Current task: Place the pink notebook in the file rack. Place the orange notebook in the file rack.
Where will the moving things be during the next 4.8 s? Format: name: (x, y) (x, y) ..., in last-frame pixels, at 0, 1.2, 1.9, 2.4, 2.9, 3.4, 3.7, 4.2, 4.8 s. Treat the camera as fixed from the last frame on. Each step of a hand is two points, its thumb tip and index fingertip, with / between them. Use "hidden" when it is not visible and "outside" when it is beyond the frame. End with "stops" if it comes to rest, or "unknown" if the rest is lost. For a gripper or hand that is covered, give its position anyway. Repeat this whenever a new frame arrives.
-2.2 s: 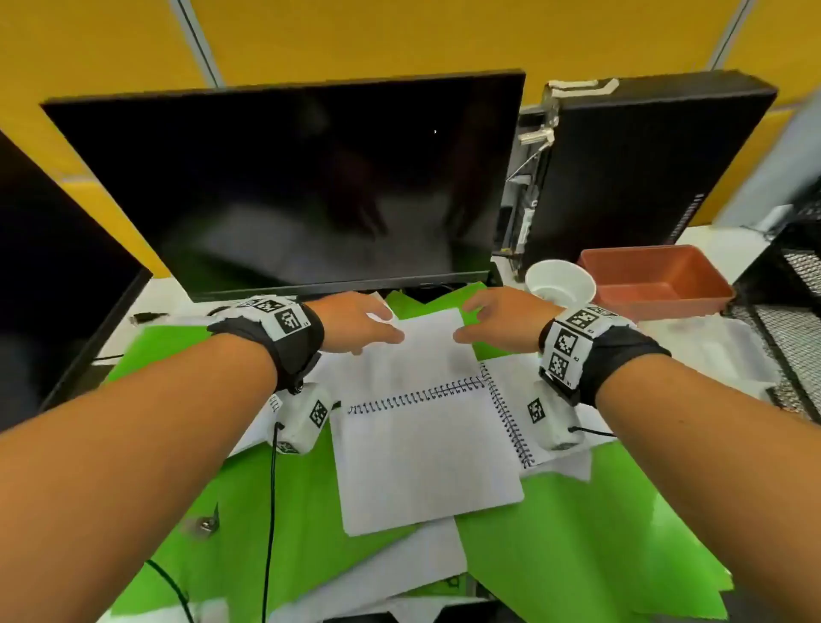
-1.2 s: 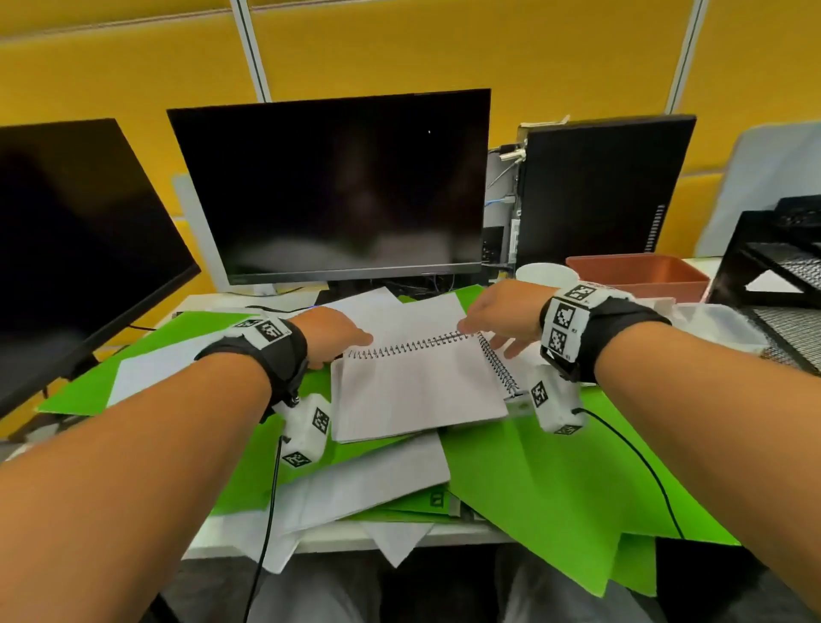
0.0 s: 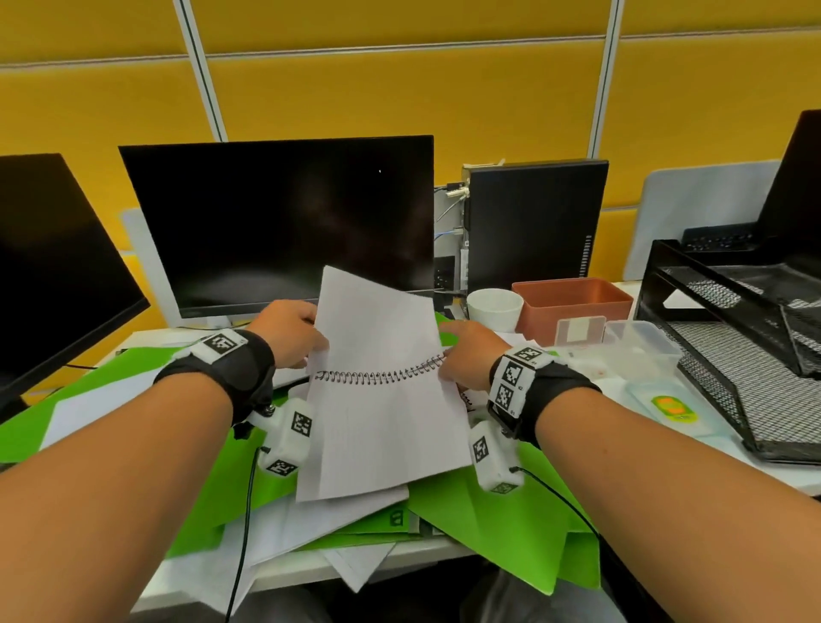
pink spiral notebook: (382, 385) (392, 362) (387, 345) (490, 330) (675, 368) (817, 397) outside (816, 404) hidden
left hand: (324, 342)/(335, 328) (376, 335)/(383, 308) (363, 298)/(351, 315) (441, 342)/(449, 332) (596, 366)/(601, 368) (742, 397)/(720, 363) (752, 409)/(739, 366) (754, 412)/(745, 369) (629, 350)/(619, 363)
right hand: (446, 365)/(436, 337) (460, 320)/(434, 315) (452, 344)/(447, 321) (519, 351)/(512, 336) (706, 397)/(689, 370) outside outside outside (664, 385)/(683, 406)

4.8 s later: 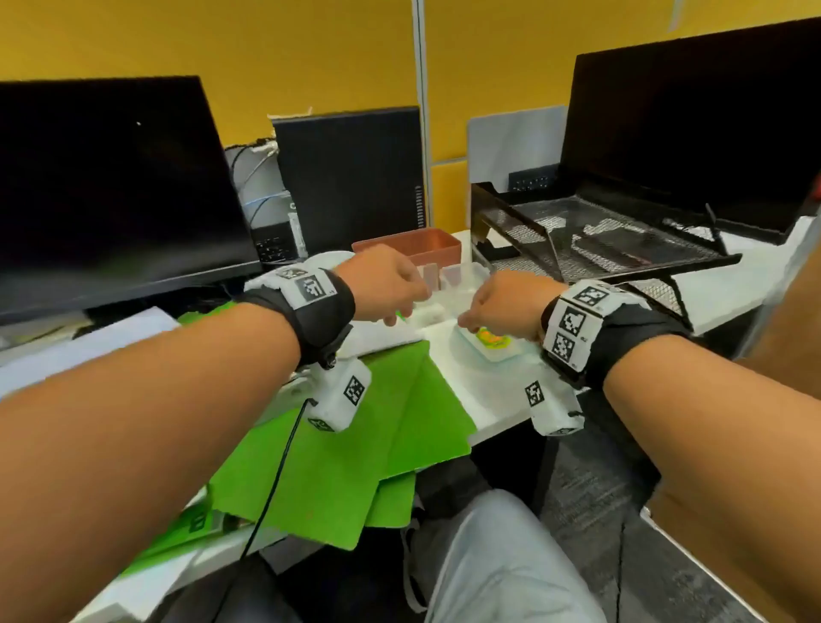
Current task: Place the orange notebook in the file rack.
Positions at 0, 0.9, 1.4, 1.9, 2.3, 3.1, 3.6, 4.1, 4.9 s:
orange steno notebook: (372, 338) (372, 338) (167, 350) (138, 307) (102, 244) (174, 267) (243, 239) (217, 209) (365, 205)
left hand: (426, 290)/(422, 304) (164, 302)/(170, 315) (213, 323)/(213, 331) (192, 295)/(186, 299) (144, 218)/(139, 235) (198, 243)/(209, 240) (255, 245)/(216, 203) (261, 217)/(284, 220) (350, 181)/(356, 184)
right hand: (463, 317)/(483, 333) (267, 333)/(261, 306) (269, 331)/(267, 327) (251, 285)/(255, 280) (250, 219)/(259, 220) (303, 207)/(285, 199) (342, 262)/(328, 241) (282, 277)/(264, 228) (426, 249)/(414, 243)

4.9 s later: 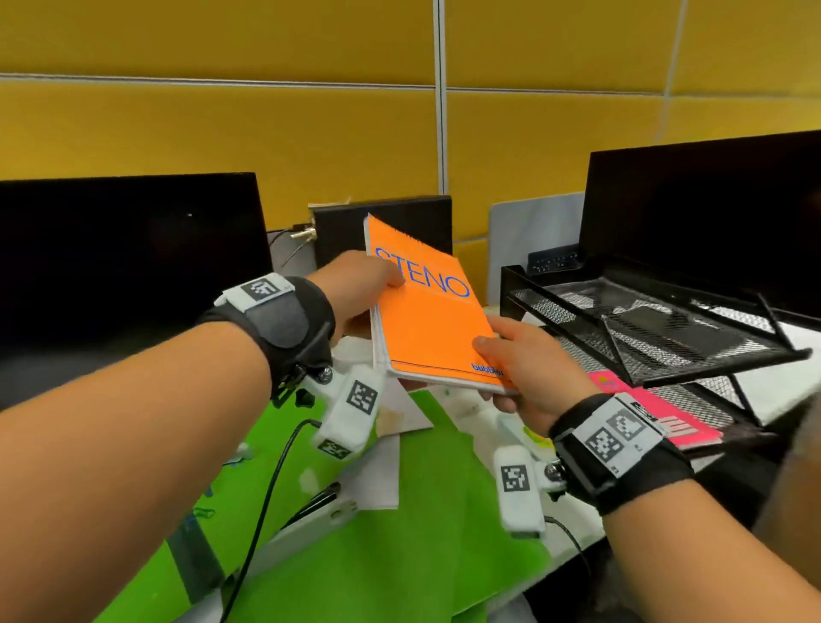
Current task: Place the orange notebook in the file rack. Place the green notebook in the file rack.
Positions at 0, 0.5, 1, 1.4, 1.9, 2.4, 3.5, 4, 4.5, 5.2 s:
orange steno notebook: (430, 308) (557, 399) (625, 398) (630, 416) (622, 413) (577, 381) stops
small blue and white stapler: (237, 455) (237, 455) (237, 455) (237, 455) (237, 455) (237, 455) (237, 455) (207, 463) (267, 424) (430, 324)
left hand: (402, 278)/(404, 279) (513, 390)/(522, 380) (589, 398)/(598, 386) (606, 406)/(595, 383) (602, 406)/(603, 394) (565, 393)/(587, 395) (110, 428)/(115, 437) (121, 435)/(108, 441) (247, 368)/(234, 386) (407, 347)/(408, 337)
right hand: (478, 346)/(464, 339) (631, 427)/(606, 403) (703, 405)/(691, 377) (712, 409)/(683, 389) (698, 415)/(686, 411) (613, 443)/(643, 448) (207, 436)/(239, 424) (187, 496)/(196, 461) (263, 433)/(280, 413) (428, 331)/(441, 326)

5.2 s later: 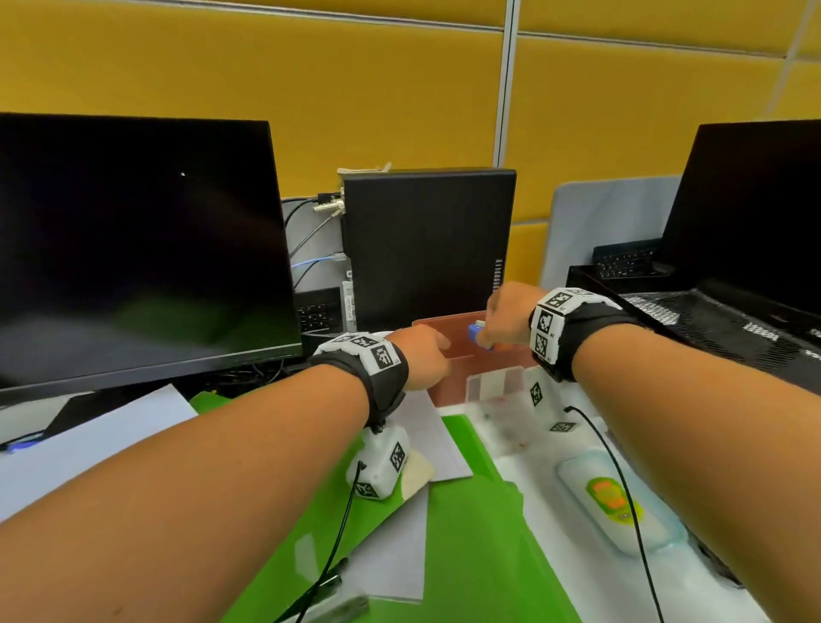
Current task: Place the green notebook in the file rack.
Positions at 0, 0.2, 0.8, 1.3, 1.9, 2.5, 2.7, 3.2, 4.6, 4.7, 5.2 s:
small blue and white stapler: (476, 331) (460, 348) hidden hidden hidden hidden hidden hidden hidden hidden hidden
green paper clip: (168, 576) (168, 576) (168, 576) (168, 576) (168, 576) (168, 576) (168, 576) (168, 576) hidden hidden (148, 536)
left hand: (447, 362)/(448, 347) (436, 353)/(438, 360) (434, 364)/(434, 366) (435, 363)/(433, 363) (363, 341)/(363, 348) (184, 465)/(184, 475) (218, 501)/(208, 506) (167, 556)/(168, 535) (178, 566)/(182, 553) (172, 547)/(191, 526) (142, 537)/(143, 548)
right hand: (475, 345)/(492, 338) (458, 350)/(476, 345) (432, 351)/(451, 345) (458, 339)/(470, 337) (395, 350)/(402, 355) (277, 619)/(299, 572) (279, 622)/(290, 573) (199, 499)/(231, 491) (220, 553)/(235, 528) (222, 552)/(234, 530) (237, 479)/(238, 465)

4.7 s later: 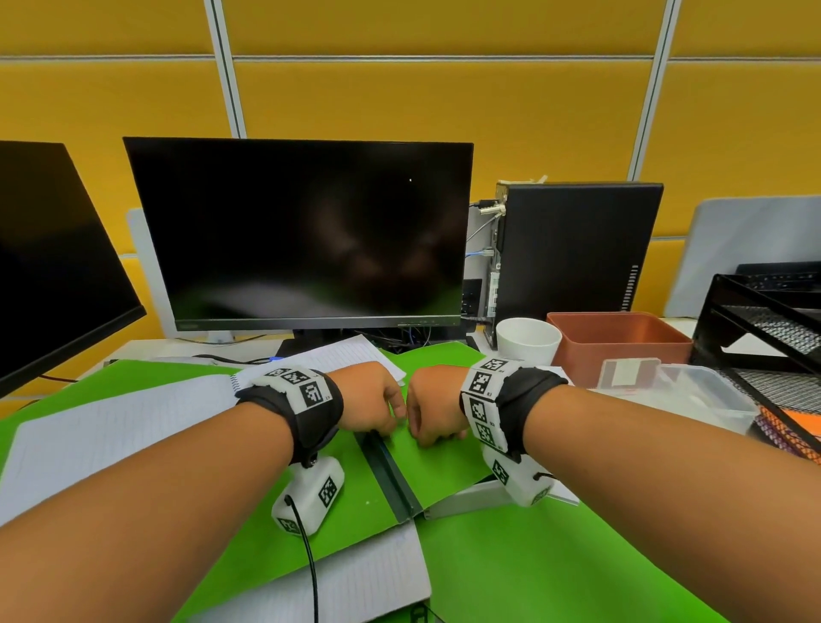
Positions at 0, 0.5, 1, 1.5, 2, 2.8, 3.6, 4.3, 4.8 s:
blue paper clip: (413, 410) (413, 410) (396, 431) (376, 454) (371, 453) (454, 371) hidden hidden (723, 376)
green paper clip: hidden (382, 415) (398, 438) hidden hidden hidden hidden hidden hidden
left hand: (392, 428)/(402, 419) (375, 417)/(378, 422) (387, 442)/(384, 436) (368, 437)/(368, 433) (358, 445)/(362, 438) (441, 368)/(442, 378) (687, 349)/(673, 358) (749, 359)/(733, 364) (709, 377)/(709, 370)
right hand: (425, 438)/(426, 430) (432, 394)/(425, 389) (413, 438)/(413, 429) (394, 446)/(386, 434) (378, 461)/(379, 447) (448, 361)/(452, 362) (685, 334)/(683, 336) (738, 346)/(738, 342) (737, 355)/(739, 350)

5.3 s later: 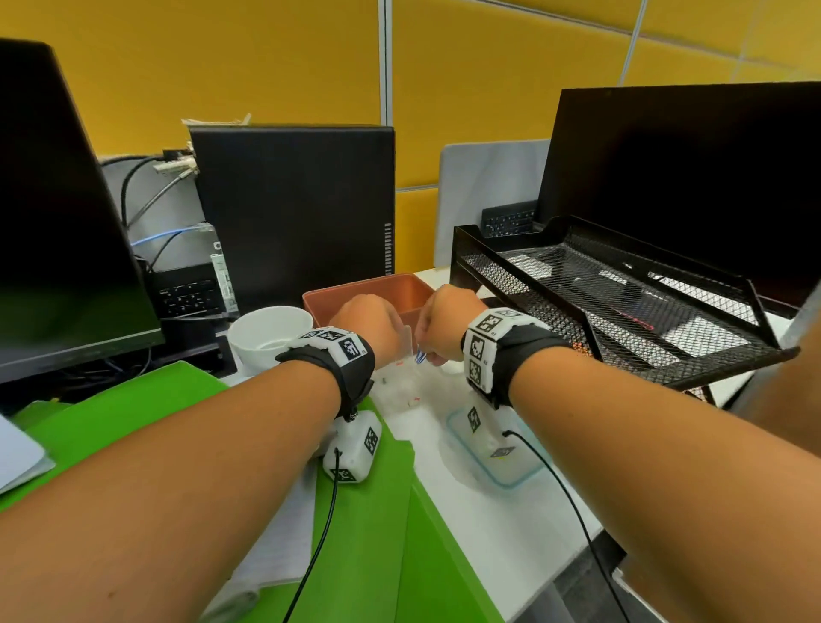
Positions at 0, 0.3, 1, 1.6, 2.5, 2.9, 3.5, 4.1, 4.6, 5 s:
green steno notebook: (21, 456) (21, 456) (21, 456) (21, 456) (21, 456) (21, 456) outside outside outside outside
blue paper clip: (421, 357) (400, 377) (405, 393) (405, 393) hidden hidden hidden hidden hidden hidden
left hand: (393, 332)/(403, 332) (372, 339)/(395, 332) (380, 336)/(397, 334) (309, 261)/(319, 265) outside outside outside unknown
right hand: (431, 353)/(428, 342) (403, 353)/(401, 350) (420, 352)/(419, 350) (337, 321)/(332, 326) outside outside outside outside outside outside

